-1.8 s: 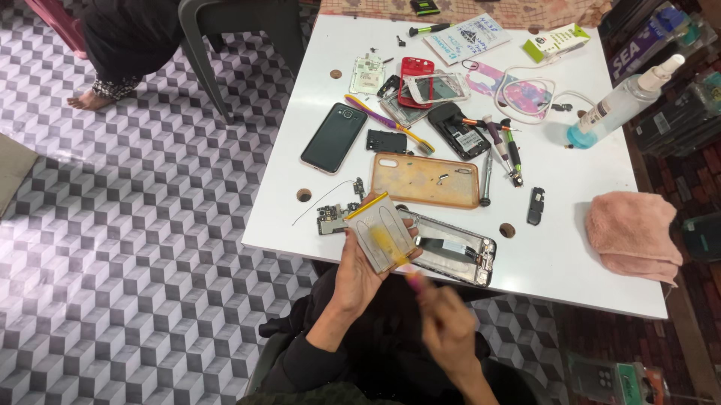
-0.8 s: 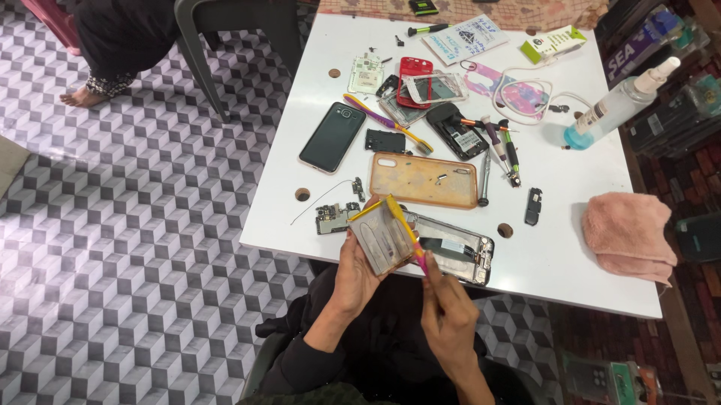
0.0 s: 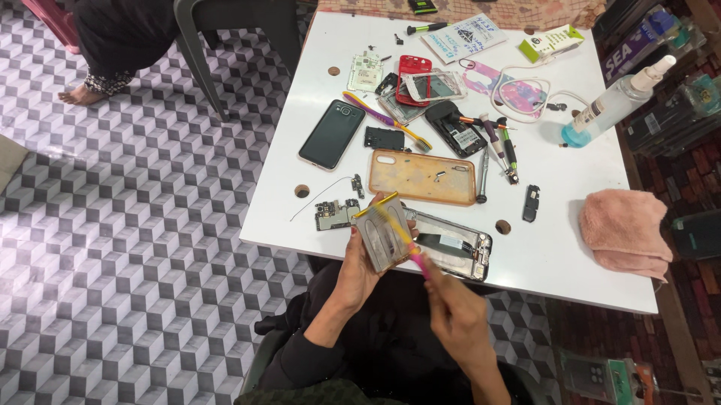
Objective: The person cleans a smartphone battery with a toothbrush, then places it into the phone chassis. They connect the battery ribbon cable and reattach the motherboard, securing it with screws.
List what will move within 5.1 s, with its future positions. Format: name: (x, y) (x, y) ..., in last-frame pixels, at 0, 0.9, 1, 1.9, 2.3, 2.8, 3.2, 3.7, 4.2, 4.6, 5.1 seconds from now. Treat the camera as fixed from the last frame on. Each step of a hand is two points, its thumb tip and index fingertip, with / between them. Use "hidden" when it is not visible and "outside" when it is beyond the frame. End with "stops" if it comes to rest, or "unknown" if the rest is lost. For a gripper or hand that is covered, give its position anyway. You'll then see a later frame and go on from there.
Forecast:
silver phone battery with yellow edge: (384, 233) (386, 236) (386, 238) (379, 233) (370, 233) (385, 254) (385, 255) (388, 250) (388, 276) (386, 273) (372, 249)
yellow and pink toothbrush: (418, 258) (409, 265) (428, 249) (409, 300) (433, 293) (455, 273) (426, 317) (451, 275) (448, 299) (453, 287) (450, 291)
left hand: (352, 228)/(381, 202) (353, 231)/(385, 206) (352, 230)/(392, 209) (340, 219)/(371, 208) (341, 219)/(379, 208) (386, 237)/(400, 222) (384, 240)/(398, 224) (391, 268)/(401, 220) (375, 306)/(419, 252) (372, 302)/(413, 245) (340, 244)/(397, 221)
right hand: (433, 283)/(432, 253) (422, 292)/(416, 266) (437, 279)/(435, 251) (412, 312)/(417, 302) (431, 310)/(440, 291) (462, 289)/(466, 275) (440, 320)/(438, 319) (455, 299)/(460, 277) (461, 320)/(463, 298) (466, 310)/(466, 286) (455, 313)/(462, 290)

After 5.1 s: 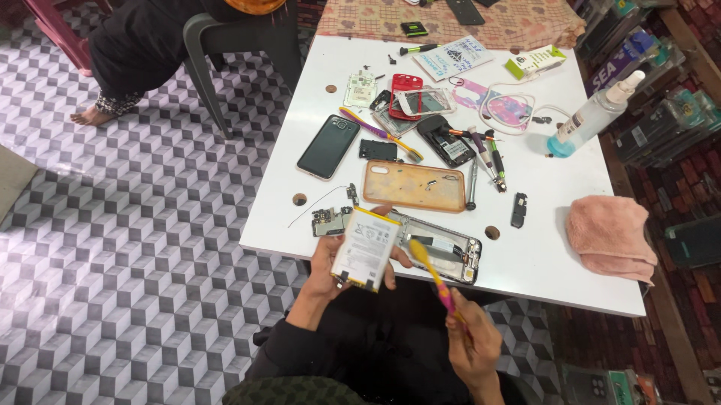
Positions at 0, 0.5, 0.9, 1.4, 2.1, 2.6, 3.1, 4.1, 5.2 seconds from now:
silver phone battery with yellow edge: (366, 249) (377, 286) (372, 281) (371, 278) (373, 280) (373, 244) (372, 242) (372, 242) (378, 230)
yellow and pink toothbrush: (443, 290) (432, 299) (447, 298) (430, 309) (454, 288) (423, 312) (419, 316) (412, 316) (399, 300)
left hand: (335, 244)/(390, 223) (365, 269)/(396, 252) (361, 266)/(397, 251) (358, 262)/(390, 246) (363, 261)/(399, 249) (361, 242)/(382, 212) (366, 238)/(379, 212) (349, 224)/(374, 207) (339, 212)/(384, 187)
right hand: (448, 312)/(454, 289) (445, 313)/(445, 307) (455, 308)/(457, 295) (443, 320)/(442, 320) (460, 306)/(462, 284) (433, 321)/(433, 307) (428, 324)/(426, 316) (424, 324)/(421, 315) (412, 320)/(408, 295)

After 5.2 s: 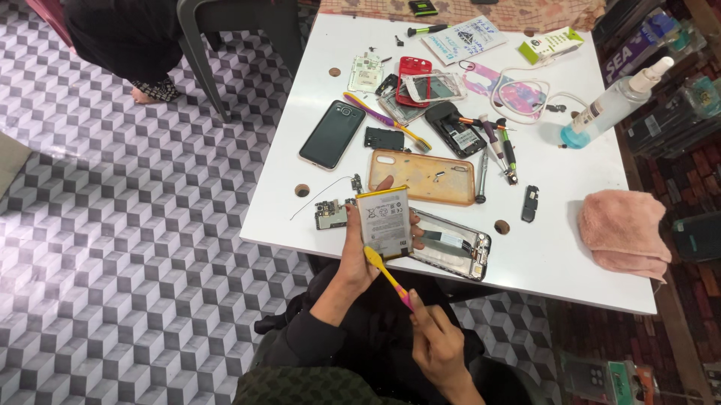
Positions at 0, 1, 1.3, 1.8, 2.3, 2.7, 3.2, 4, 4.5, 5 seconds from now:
silver phone battery with yellow edge: (384, 224) (388, 226) (387, 228) (387, 228) (392, 231) (389, 231) (392, 232) (392, 233) (392, 230) (399, 240)
yellow and pink toothbrush: (403, 295) (433, 252) (423, 255) (411, 265) (414, 264) (416, 266) (411, 282) (457, 255) (456, 273) (456, 279)
left hand: (343, 205)/(391, 179) (353, 204)/(394, 184) (352, 205)/(395, 185) (355, 206)/(399, 185) (360, 212)/(407, 190) (364, 209)/(407, 192) (370, 213)/(411, 200) (391, 245)/(410, 197) (385, 211)/(405, 215) (397, 223)/(414, 212)
right hand: (416, 315)/(412, 290) (439, 283)/(442, 253) (432, 285)/(432, 254) (421, 288)/(420, 260) (423, 289)/(423, 258) (430, 291)/(427, 263) (436, 304)/(423, 277) (464, 282)/(470, 253) (460, 291)/(464, 266) (470, 293)/(467, 275)

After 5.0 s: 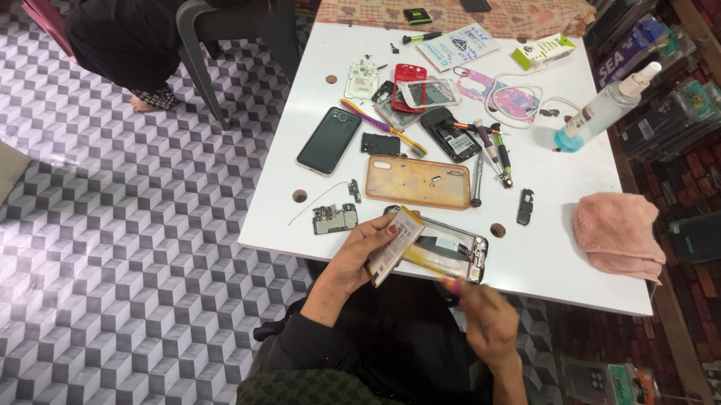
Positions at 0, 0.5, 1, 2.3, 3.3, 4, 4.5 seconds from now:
silver phone battery with yellow edge: (395, 245) (399, 243) (399, 247) (392, 228) stops
yellow and pink toothbrush: (452, 283) (433, 302) (463, 279) (418, 302) (433, 303) (421, 299) (421, 299)
left hand: (393, 228)/(410, 217) (396, 228)/(412, 217) (396, 229)/(413, 217) (385, 226)/(393, 197) stops
right hand: (466, 297)/(463, 279) (452, 312)/(440, 294) (475, 291)/(468, 273) (427, 323)/(426, 301) (441, 313)/(440, 299) (433, 312)/(430, 298) (433, 312)/(429, 298)

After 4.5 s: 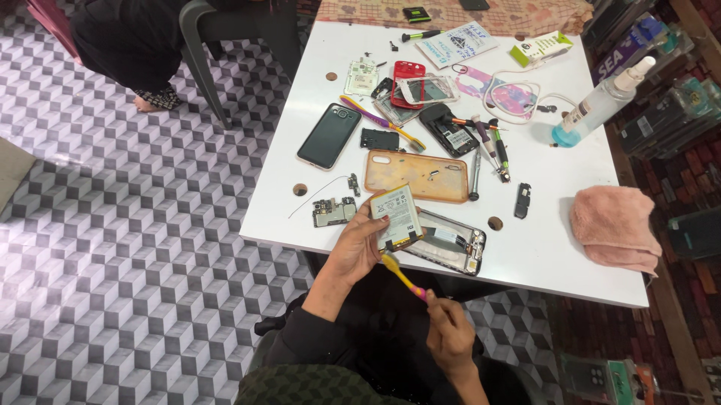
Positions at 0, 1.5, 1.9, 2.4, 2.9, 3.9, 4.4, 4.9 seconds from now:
silver phone battery with yellow edge: (395, 218) (376, 214) (384, 213) (398, 217) (435, 234) stops
yellow and pink toothbrush: (419, 292) (516, 223) (497, 190) (477, 168) stops
left hand: (386, 219)/(391, 192) (385, 223)/(360, 180) (388, 214)/(371, 207) (399, 220)/(378, 183) (441, 257)/(421, 199) (381, 213)/(384, 184) (375, 220)/(382, 199) (329, 236)/(335, 214)
right hand: (431, 305)/(428, 291) (522, 246)/(528, 229) (499, 213)/(497, 195) (474, 230)/(472, 221) (474, 225)/(470, 209) (455, 252)/(460, 221) (460, 202)/(456, 187) (406, 200)/(393, 184)

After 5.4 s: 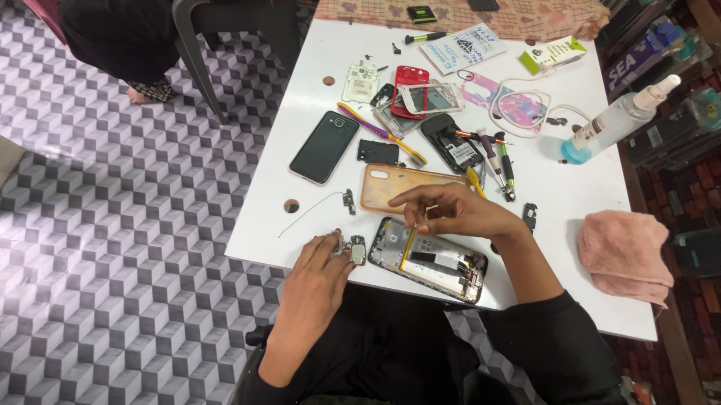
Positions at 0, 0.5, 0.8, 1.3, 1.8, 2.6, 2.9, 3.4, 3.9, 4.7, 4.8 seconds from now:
phone motherboard with metal shields: (350, 250) (347, 249) (341, 249) (376, 239) (382, 231) (391, 244) (394, 241) (392, 244) (396, 239) stops
left hand: (348, 266)/(347, 253) (354, 263)/(351, 241) (353, 252)/(347, 235) (383, 237)/(377, 229) (388, 236)/(389, 230) (401, 251)/(398, 240) (396, 257)/(402, 245) (398, 261)/(401, 252) (408, 265)/(408, 250) (411, 265)/(408, 246) (414, 266)/(408, 246)
right hand: (419, 234)/(394, 206) (420, 240)/(392, 209) (421, 239)/(393, 209) (408, 215)/(395, 194) (400, 224)/(388, 208) (406, 250)/(389, 221) (429, 269)/(417, 243) (421, 254)/(413, 245) (416, 250)/(412, 240) (415, 252)/(417, 242) (416, 251)/(418, 243)

